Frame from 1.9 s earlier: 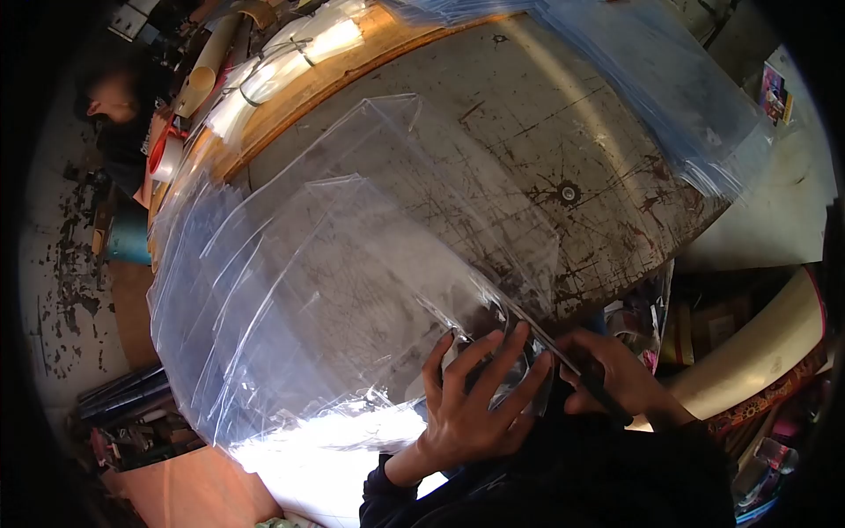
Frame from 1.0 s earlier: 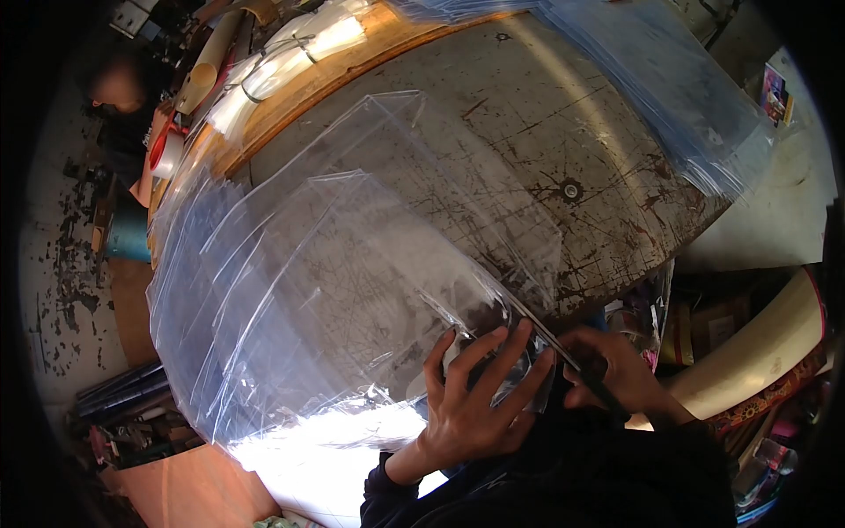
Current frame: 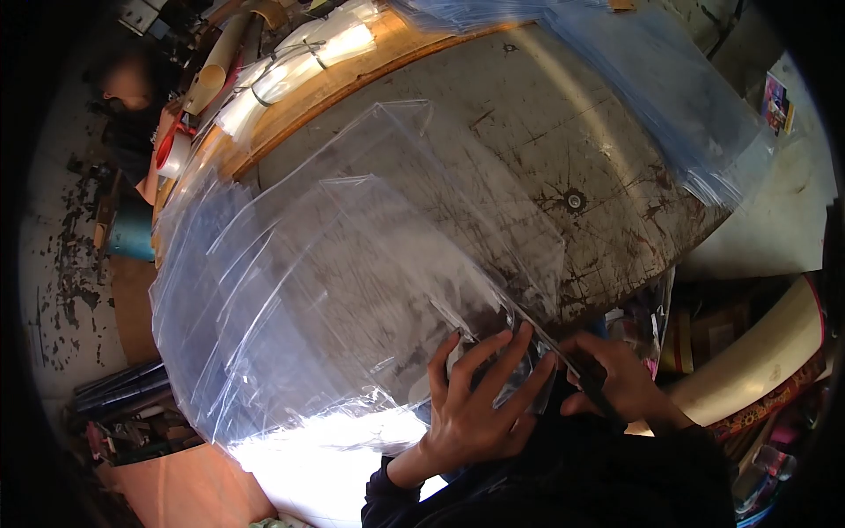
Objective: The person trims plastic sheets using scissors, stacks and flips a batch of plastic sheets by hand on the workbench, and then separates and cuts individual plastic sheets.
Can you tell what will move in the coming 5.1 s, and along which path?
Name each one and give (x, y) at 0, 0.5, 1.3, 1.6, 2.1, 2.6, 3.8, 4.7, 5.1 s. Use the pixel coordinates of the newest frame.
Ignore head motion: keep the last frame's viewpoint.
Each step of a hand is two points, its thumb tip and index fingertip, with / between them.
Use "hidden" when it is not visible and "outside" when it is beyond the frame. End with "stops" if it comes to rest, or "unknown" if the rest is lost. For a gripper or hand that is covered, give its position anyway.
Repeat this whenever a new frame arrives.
left hand: (515, 412)/(547, 365) (515, 412)/(548, 366) (513, 415)/(547, 368) (514, 411)/(546, 367) (513, 410)/(546, 367) (527, 412)/(535, 352) (509, 401)/(530, 339) stops

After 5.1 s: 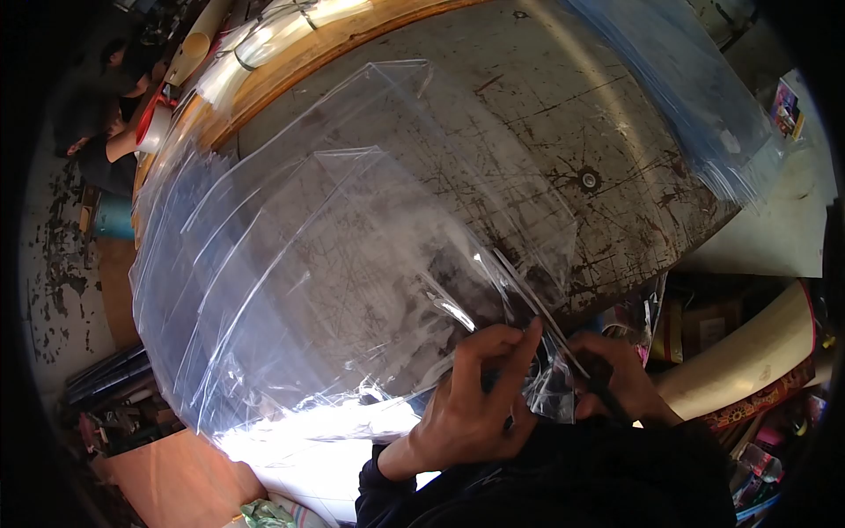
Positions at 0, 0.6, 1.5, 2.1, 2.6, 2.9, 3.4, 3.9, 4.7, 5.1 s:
metal scissors with black handles: (568, 352) (563, 351) (566, 348) (565, 350) (562, 348) (561, 349) (564, 350) (623, 325) (563, 376) (559, 365)
clear folded plastic sheet: (372, 293) (370, 292) (373, 290) (371, 285) (371, 284) (371, 283) (376, 283) (375, 288) (364, 314) (367, 309)
left hand: (508, 394)/(535, 328) (507, 392)/(527, 321) (508, 398)/(534, 325) (510, 399)/(533, 321) (511, 399)/(528, 314) (511, 399)/(528, 314) (513, 401)/(532, 320) (507, 399)/(524, 315) (515, 354)/(513, 329) (508, 349)/(516, 326)
right hand: (560, 424)/(562, 364) (554, 425)/(558, 360) (555, 421)/(555, 351) (559, 419)/(557, 353) (556, 419)/(553, 348) (551, 420)/(553, 357) (553, 418)/(554, 354) (601, 386)/(606, 321) (568, 440)/(555, 391) (556, 429)/(552, 373)

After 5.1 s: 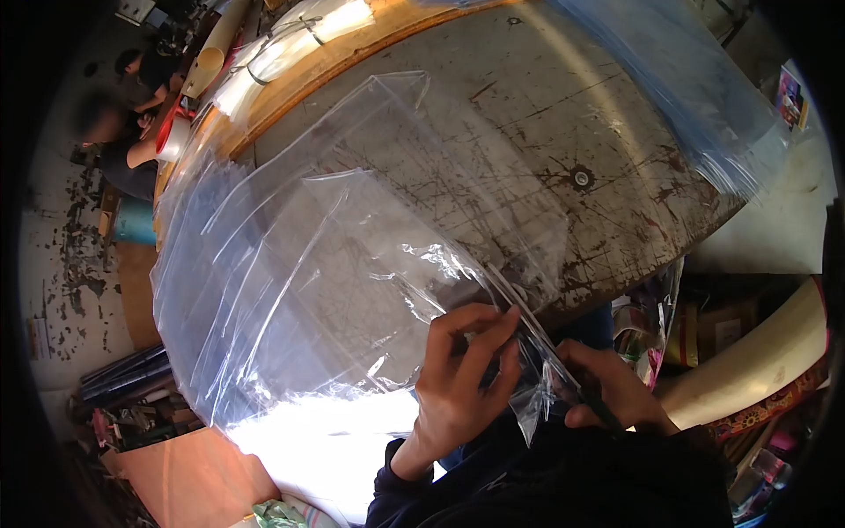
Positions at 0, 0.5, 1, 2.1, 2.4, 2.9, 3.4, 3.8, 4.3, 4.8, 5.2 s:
metal scissors with black handles: (557, 362) (555, 356) (555, 355) (550, 356) (549, 357) (550, 353) (551, 354) (547, 355) (546, 353) (551, 354) (572, 347)
clear folded plastic sheet: (370, 304) (367, 297) (368, 295) (365, 295) (366, 295) (368, 294) (369, 294) (367, 298) (368, 296) (369, 295) (388, 290)
left hand: (504, 344)/(509, 321) (508, 346)/(514, 322) (509, 342)/(515, 321) (506, 348)/(505, 319) (508, 345)/(506, 326) (509, 345)/(507, 326) (510, 349)/(511, 325) (507, 342)/(499, 318) (506, 344)/(504, 321) (511, 350)/(512, 326) (537, 355)/(546, 326)
right hand: (553, 426)/(551, 371) (543, 421)/(544, 360) (545, 419)/(542, 360) (541, 430)/(541, 361) (537, 425)/(538, 355) (539, 425)/(532, 353) (539, 423)/(536, 349) (540, 425)/(535, 351) (539, 422)/(534, 349) (540, 423)/(538, 351) (570, 417)/(553, 350)

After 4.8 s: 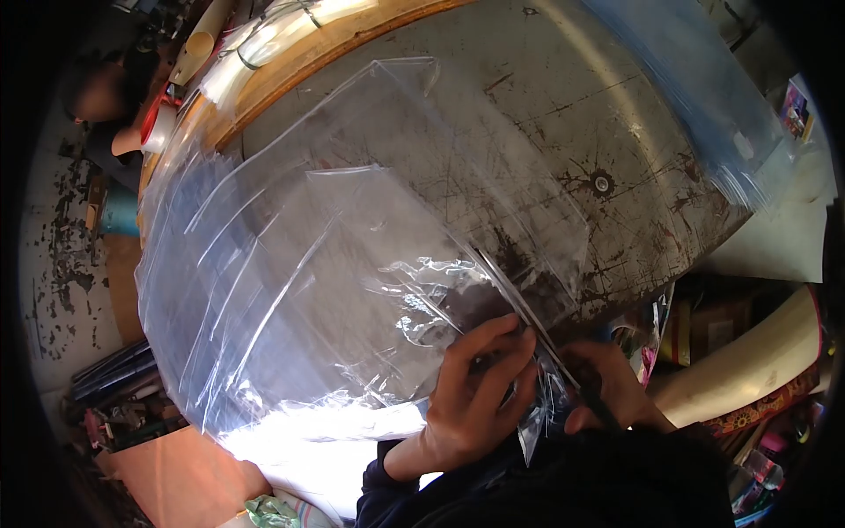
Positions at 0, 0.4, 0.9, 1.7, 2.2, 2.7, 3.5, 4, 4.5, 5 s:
metal scissors with black handles: (561, 364) (584, 358) (575, 360) (572, 358) (572, 355) (576, 356) (570, 360) stops
clear folded plastic sheet: (371, 305) (391, 298) stops
left hand: (522, 363)/(527, 341) (548, 367)/(561, 340) (536, 348)/(543, 327) (528, 351)/(547, 323) (529, 350)/(548, 321) (530, 352)/(547, 326) (528, 345)/(534, 323) (531, 347)/(537, 325) (532, 360)/(539, 328) (530, 350)/(529, 314)
right hand: (551, 436)/(545, 360) (583, 432)/(562, 359) (570, 427)/(559, 361) (564, 431)/(560, 367) (567, 431)/(560, 370) (573, 429)/(560, 364) (559, 434)/(553, 359) (552, 431)/(548, 345) (554, 434)/(551, 356) (552, 437)/(551, 356)

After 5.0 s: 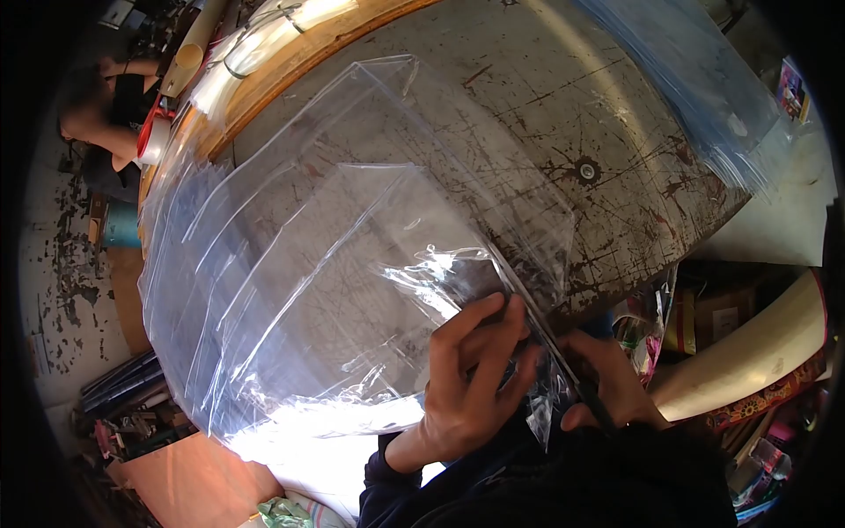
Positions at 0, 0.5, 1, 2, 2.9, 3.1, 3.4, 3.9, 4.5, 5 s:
metal scissors with black handles: (560, 356) (555, 359) (552, 365) (548, 374) (553, 361) (553, 361) (557, 363) stops
left hand: (520, 344)/(515, 308) (523, 350)/(525, 319) (512, 353)/(499, 332) (498, 347)/(493, 329) (493, 355)/(514, 317) (492, 354)/(514, 315) (492, 352)/(516, 332) (493, 358)/(523, 332) (497, 359)/(526, 332) (497, 356)/(516, 323)
right hand: (546, 432)/(545, 350) (531, 437)/(544, 347) (533, 444)/(541, 351) (535, 444)/(535, 362) (542, 445)/(544, 363) (536, 443)/(548, 357) (542, 442)/(551, 356) (543, 443)/(550, 357) (536, 446)/(541, 339) (557, 448)/(553, 366)

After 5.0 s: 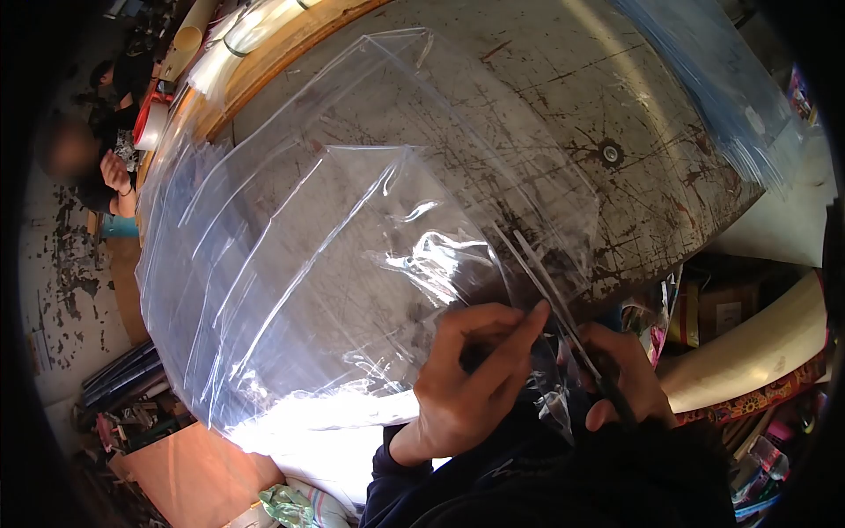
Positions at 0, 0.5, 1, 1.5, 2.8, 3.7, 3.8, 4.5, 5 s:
metal scissors with black handles: (582, 351) (581, 351) (581, 346) (580, 348) (572, 351) (636, 152) (634, 150) (634, 150) hidden
left hand: (513, 345)/(537, 310) (514, 345)/(540, 309) (511, 343)/(538, 303) (509, 346)/(542, 305) (507, 345)/(532, 304) (510, 341)/(528, 330) (512, 341)/(530, 328) (517, 351)/(536, 327) (550, 378)/(574, 365)
right hand: (574, 442)/(568, 356) (560, 434)/(564, 348) (570, 429)/(565, 348) (561, 426)/(564, 349) (568, 440)/(557, 345) (655, 248)/(663, 194) (609, 289)/(616, 241) (548, 319)/(541, 292) (562, 195)/(561, 96)

